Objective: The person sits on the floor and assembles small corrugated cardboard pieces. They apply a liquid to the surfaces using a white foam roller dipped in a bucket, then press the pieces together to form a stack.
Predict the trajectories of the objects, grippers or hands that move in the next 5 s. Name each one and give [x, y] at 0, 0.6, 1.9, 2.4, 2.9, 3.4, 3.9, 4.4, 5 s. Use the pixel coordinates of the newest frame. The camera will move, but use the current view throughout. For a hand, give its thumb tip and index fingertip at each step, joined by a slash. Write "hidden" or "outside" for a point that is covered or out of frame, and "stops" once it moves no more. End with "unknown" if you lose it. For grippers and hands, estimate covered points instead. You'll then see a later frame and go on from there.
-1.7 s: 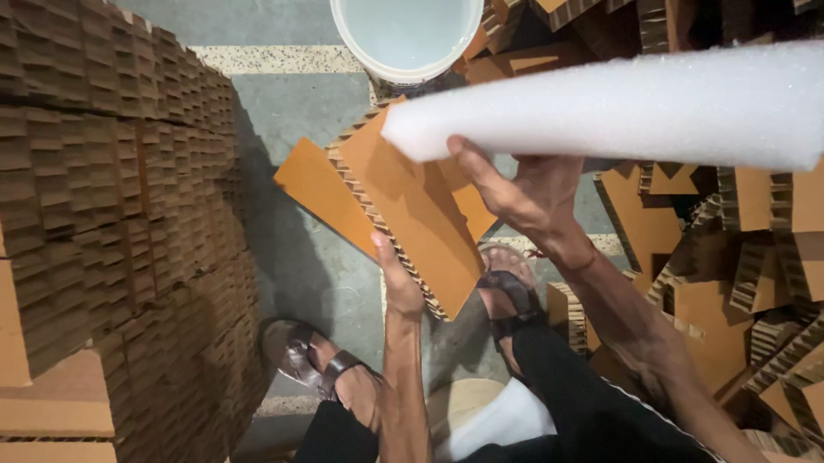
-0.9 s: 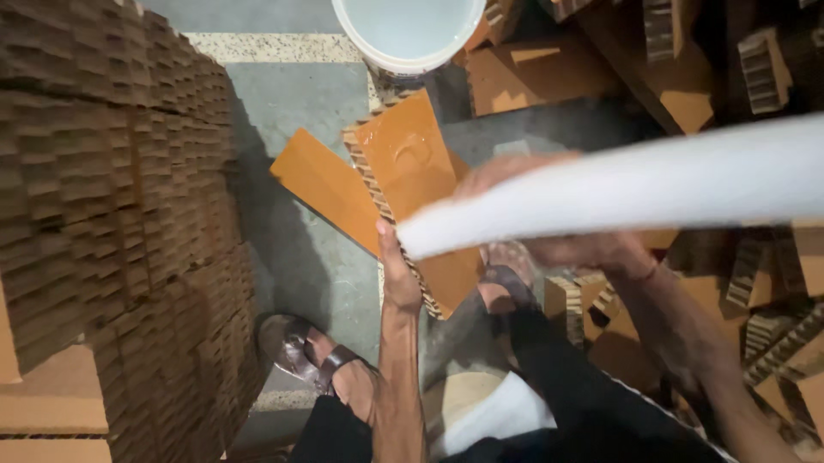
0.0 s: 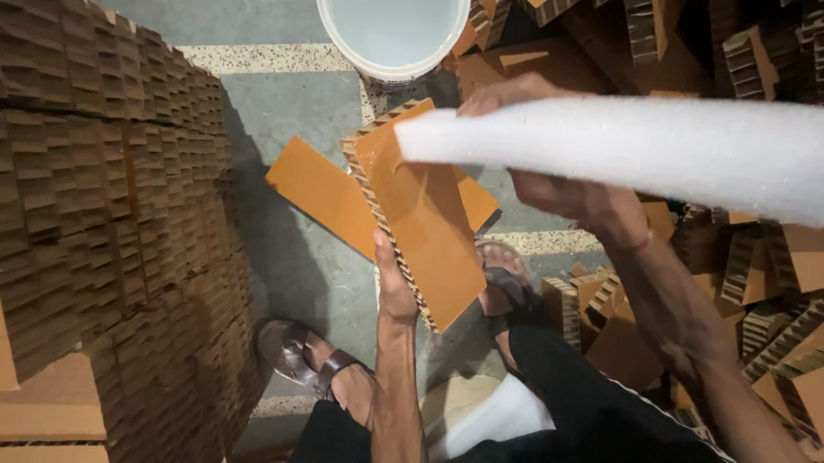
white foam strip: [612, 145] [563, 292] [578, 284] [554, 285] [567, 74] [581, 263] [547, 206] [586, 230] [575, 280]
orange honeycomb cardboard piece: [417, 216] [360, 205] [358, 199] [352, 194] [383, 216] [358, 204] [351, 206] [343, 201] [313, 197]
left hand: [375, 237]/[423, 217] [328, 235]/[371, 203] [321, 223]/[370, 197] [321, 228]/[365, 203] [339, 230]/[379, 203] [321, 233]/[354, 200] [308, 238]/[338, 202] [302, 234]/[332, 197] [293, 250]/[305, 207]
right hand: [492, 148]/[482, 124] [470, 299]/[454, 265] [482, 319]/[452, 284] [468, 309]/[432, 271] [451, 99]/[427, 75] [494, 282]/[471, 251] [454, 207]/[429, 157] [466, 272]/[447, 221] [513, 263]/[471, 246]

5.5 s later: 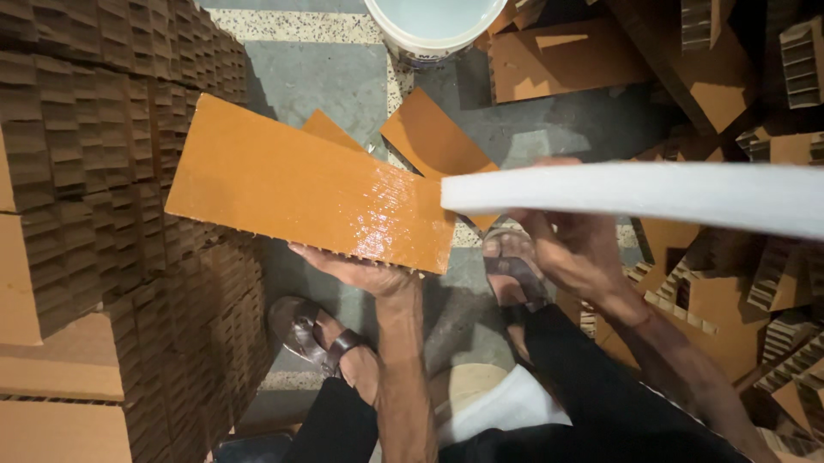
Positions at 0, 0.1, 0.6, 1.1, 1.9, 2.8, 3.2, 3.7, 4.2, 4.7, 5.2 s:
white foam strip: [637, 190] [632, 215] [623, 236] [629, 298] [647, 254] [662, 147] [687, 132] [801, 96] outside [769, 2] outside
orange honeycomb cardboard piece: [315, 190] [312, 187] [337, 176] [340, 168] [345, 169] [291, 216] [330, 242] stops
orange honeycomb cardboard piece: [569, 59] [569, 59] [569, 59] [569, 59] [569, 59] [569, 59] [569, 59] [569, 59] [526, 106] [550, 246] [528, 219]
left hand: [395, 236]/[296, 233] [386, 236]/[295, 232] [362, 224]/[322, 202] [319, 228]/[341, 181] [348, 223]/[318, 189] [269, 265]/[278, 217] [288, 246]/[312, 227] [517, 102]/[484, 106] [523, 133]/[498, 131] [452, 203]/[488, 173] [435, 216]/[506, 165]
right hand: [516, 214]/[519, 198] [508, 216]/[508, 197] [484, 234]/[493, 193] [518, 305]/[491, 274] [556, 288]/[514, 254] [589, 227]/[574, 181] [596, 196]/[593, 165] [737, 110]/[744, 87] [767, 119]/[768, 103] [646, 34]/[669, 3] outside

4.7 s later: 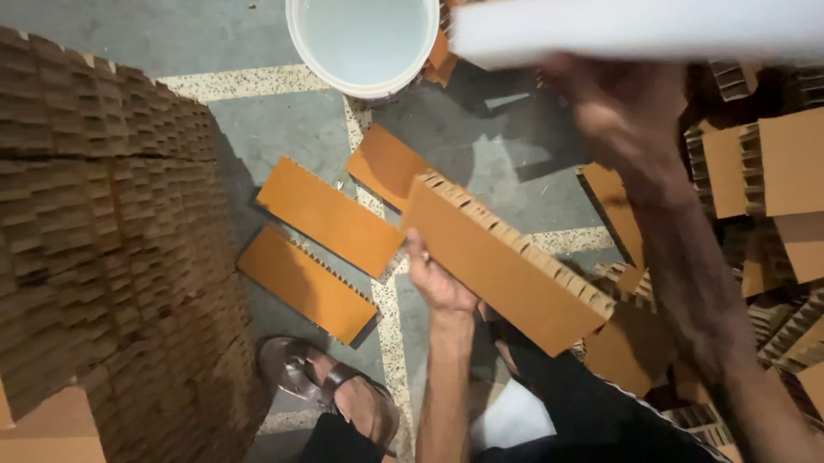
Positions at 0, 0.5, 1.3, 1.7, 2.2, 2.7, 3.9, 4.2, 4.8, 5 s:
white foam strip: [644, 26] [375, 18] [441, 50] [577, 194] [585, 180] [586, 269] [594, 199] [581, 264] [576, 144] [572, 179]
orange honeycomb cardboard piece: [505, 264] [476, 242] [427, 242] [431, 250] [441, 258] [417, 243] [424, 251] [406, 239] [396, 246] [400, 248]
left hand: [409, 233]/[441, 199] [391, 249]/[453, 191] [356, 250]/[416, 203] [363, 258]/[401, 209] [380, 257]/[427, 221] [360, 253]/[412, 218] [375, 258]/[427, 221] [354, 262]/[384, 227] [336, 258]/[394, 212] [338, 258]/[381, 213]
right hand: [547, 63]/[560, 35] [383, 27]/[393, 5] [452, 72]/[450, 73] [447, 206]/[449, 177] [451, 201]/[452, 167] [535, 297]/[473, 263] [487, 232]/[472, 207] [508, 300]/[469, 262] [549, 218]/[462, 162] [494, 226]/[434, 187]

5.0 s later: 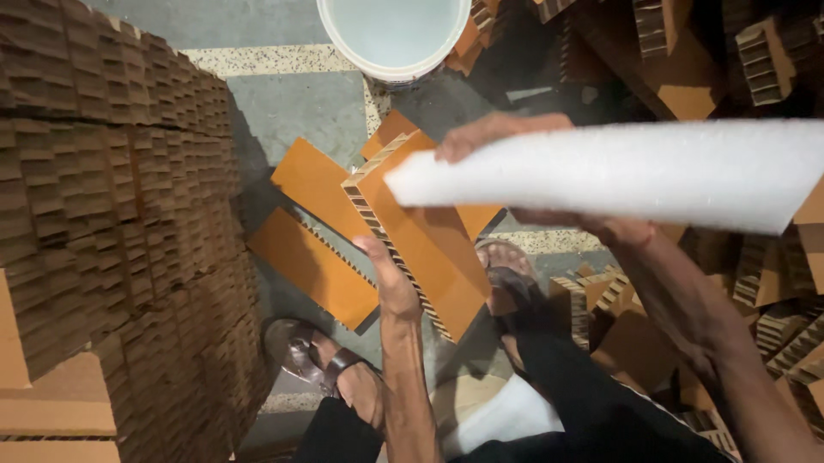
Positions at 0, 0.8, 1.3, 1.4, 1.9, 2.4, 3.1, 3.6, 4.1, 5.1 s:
white foam strip: [605, 171] [589, 234] [581, 305] [597, 300] [568, 126] [598, 256] [595, 212] [605, 279] [615, 275] [630, 284]
orange honeycomb cardboard piece: [420, 235] [365, 221] [355, 211] [353, 209] [388, 229] [361, 214] [332, 196] [303, 189] [299, 209] [314, 212]
left hand: [357, 242]/[401, 201] [315, 228]/[355, 190] [298, 219]/[345, 182] [294, 216]/[339, 176] [321, 224]/[379, 187] [299, 225]/[347, 178] [259, 218]/[303, 157] [277, 251]/[264, 192] [345, 233]/[259, 269] [358, 216]/[245, 260]
right hand: [523, 214]/[462, 174] [499, 275]/[466, 244] [514, 337]/[469, 295] [517, 322]/[475, 287] [459, 173]/[414, 114] [483, 265]/[456, 227] [522, 255]/[491, 222] [495, 279]/[492, 255] [493, 278]/[494, 244] [500, 279]/[500, 253]

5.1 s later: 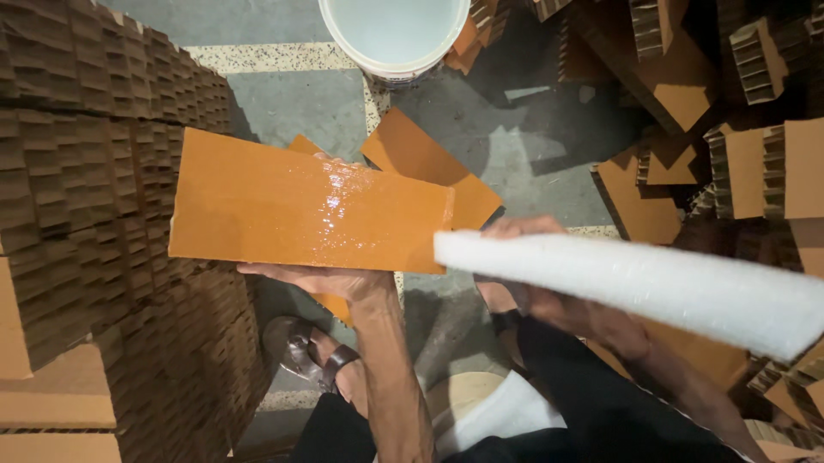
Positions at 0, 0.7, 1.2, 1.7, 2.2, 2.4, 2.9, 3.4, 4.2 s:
white foam strip: [631, 279] [628, 301] [601, 259] [695, 209] [813, 173] outside [798, 168] [789, 131] [777, 116]
orange honeycomb cardboard piece: [313, 206] [322, 200] [354, 178] [402, 179] [542, 179] [532, 169] stops
orange honeycomb cardboard piece: [573, 309] [573, 309] [573, 309] [573, 309] [573, 309] [573, 309] [573, 309] [592, 294] [603, 277]
left hand: [357, 213]/[242, 256] [336, 230]/[272, 231] [316, 233]/[294, 192] [345, 205]/[367, 156] [519, 200]/[498, 187] [588, 219]/[569, 202] [593, 312]/[573, 272] [597, 283]/[582, 268] [613, 302]/[588, 297]
right hand: [500, 275]/[501, 249] [528, 284]/[499, 262] [473, 276]/[461, 226] [646, 237]/[624, 199] [722, 167]/[764, 155] [722, 153]/[767, 138] [673, 158]/[712, 136] [673, 138]/[715, 101] [683, 151]/[720, 84]

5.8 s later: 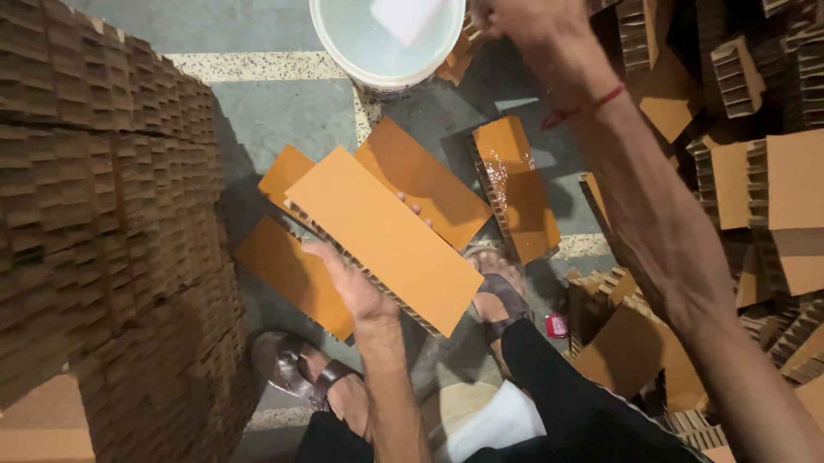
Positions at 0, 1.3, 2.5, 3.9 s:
white foam strip: [409, 15] [584, 261] [620, 229] [590, 353]
orange honeycomb cardboard piece: [384, 240] [403, 258] [408, 257] [363, 240]
left hand: [301, 251]/[372, 194] [362, 246]/[406, 226] [355, 246]/[408, 224] [311, 227]/[362, 199]
right hand: outside/[440, 3] [459, 273]/[442, 238] [480, 225]/[472, 193] [482, 343]/[459, 319]

